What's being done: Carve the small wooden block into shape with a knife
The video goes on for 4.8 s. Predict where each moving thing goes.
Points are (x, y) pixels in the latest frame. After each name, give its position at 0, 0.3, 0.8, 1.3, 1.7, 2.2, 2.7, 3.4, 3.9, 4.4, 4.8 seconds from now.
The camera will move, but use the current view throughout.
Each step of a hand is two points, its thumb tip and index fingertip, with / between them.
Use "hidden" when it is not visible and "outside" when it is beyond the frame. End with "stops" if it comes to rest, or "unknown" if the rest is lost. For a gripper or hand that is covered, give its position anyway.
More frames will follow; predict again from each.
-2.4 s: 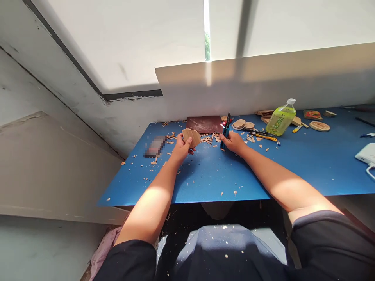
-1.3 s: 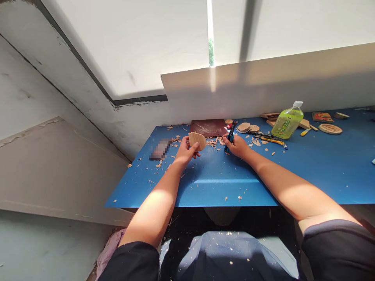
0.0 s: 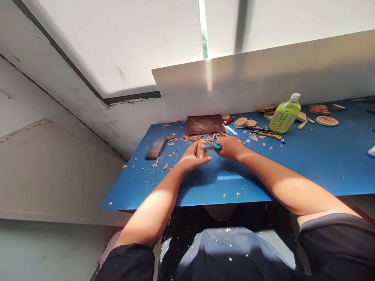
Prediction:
small wooden block: (202, 150) (203, 150) (202, 150) (203, 149) (203, 149) (199, 146) (195, 143) (190, 143) (197, 145) (200, 149) (203, 150)
blue utility knife: (217, 147) (219, 145) (217, 148) (218, 145) (218, 145) (222, 140) (222, 138) (221, 137) (219, 141) (218, 145) (218, 148)
right hand: (214, 147)/(217, 150) (217, 145)/(218, 147) (215, 150)/(217, 153) (217, 147)/(218, 150) (216, 147)/(218, 150) (219, 143)/(221, 144) (220, 141)/(222, 139) (221, 141)/(218, 134) (217, 144)/(212, 136) (213, 147)/(216, 148) (215, 149)/(217, 152)

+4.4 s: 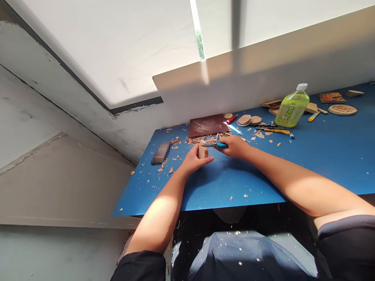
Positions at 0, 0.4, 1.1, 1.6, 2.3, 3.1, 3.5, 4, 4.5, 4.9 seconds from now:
blue utility knife: (221, 145) (221, 148) (222, 143) (223, 146) (222, 142) (220, 149) (222, 147) (221, 149) (222, 154) (224, 155)
left hand: (214, 158)/(207, 149) (216, 161)/(213, 152) (215, 155)/(209, 153) (214, 158)/(210, 157) (211, 153)/(201, 146) (215, 159)/(205, 148) (215, 160)/(205, 148) (215, 160)/(206, 149) (214, 163)/(208, 150) (215, 164)/(208, 152)
right hand: (216, 148)/(220, 149) (218, 149)/(222, 153) (224, 145)/(224, 146) (221, 147)/(223, 149) (217, 146)/(221, 143) (216, 155)/(217, 149) (215, 158)/(226, 153) (216, 152)/(222, 157) (216, 152)/(224, 160) (218, 152)/(227, 160)

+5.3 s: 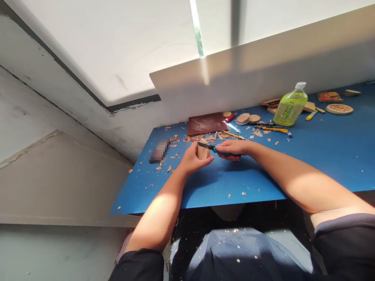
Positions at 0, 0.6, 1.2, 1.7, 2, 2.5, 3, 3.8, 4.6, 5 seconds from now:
small wooden block: (203, 150) (197, 144) (202, 148) (203, 149) (202, 149) (202, 149) (200, 148) (201, 149) (201, 148) (198, 146)
blue utility knife: (220, 151) (231, 123) (244, 127) (256, 129) stops
thin yellow-handled carving tool: (233, 135) (233, 135) (233, 135) (234, 129) (234, 126) (223, 127) (213, 141) (215, 145) (214, 144) (213, 139)
left hand: (213, 158)/(205, 147) (210, 151)/(198, 142) (212, 157)/(202, 146) (213, 158)/(203, 146) (212, 158)/(203, 146) (212, 158)/(202, 147) (211, 155)/(200, 147) (211, 156)/(201, 149) (212, 155)/(201, 146) (210, 152)/(199, 145)
right hand: (215, 148)/(224, 157) (226, 124)/(228, 130) (233, 130)/(235, 132) unknown

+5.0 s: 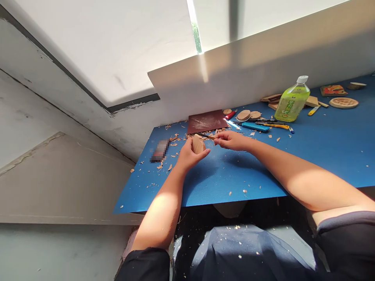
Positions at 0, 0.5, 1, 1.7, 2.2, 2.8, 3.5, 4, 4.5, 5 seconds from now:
right hand: (213, 142)/(215, 146) (212, 144)/(222, 149) (212, 145)/(220, 151) (208, 143)/(216, 150) (207, 141)/(213, 148) (213, 144)/(221, 152) (209, 143)/(216, 150) (209, 143)/(215, 149) (208, 143)/(214, 150) (211, 136)/(213, 145)

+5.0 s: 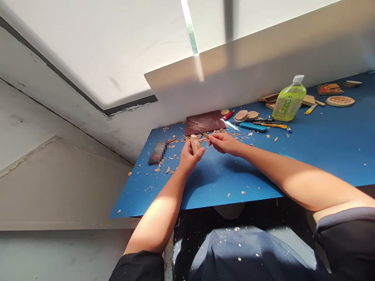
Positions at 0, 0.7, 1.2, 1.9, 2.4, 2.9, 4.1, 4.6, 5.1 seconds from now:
thin yellow-handled carving tool: (206, 135) (207, 143) (208, 144) (205, 143) (204, 142) (206, 134) (205, 143) stops
right hand: (208, 137)/(210, 146) (208, 144)/(215, 153) (208, 145)/(218, 152) (204, 144)/(212, 151) (201, 144)/(208, 152) (208, 139)/(206, 141) (206, 145)/(212, 153) (207, 145)/(216, 152) (204, 145)/(211, 152)

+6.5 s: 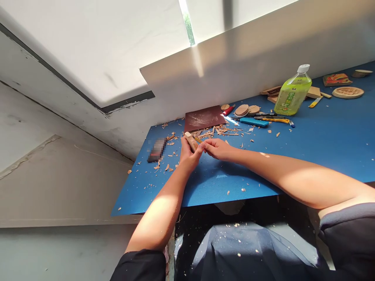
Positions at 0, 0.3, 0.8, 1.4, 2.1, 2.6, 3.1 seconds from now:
thin yellow-handled carving tool: (200, 142) (205, 133) (206, 132) (209, 124) (206, 140) (205, 142) (203, 140)
right hand: (199, 143)/(205, 151) (204, 138)/(207, 142) (207, 137)/(211, 139) (211, 131)/(211, 130) (207, 142)/(212, 149) (206, 144)/(219, 150) (203, 142)/(215, 149)

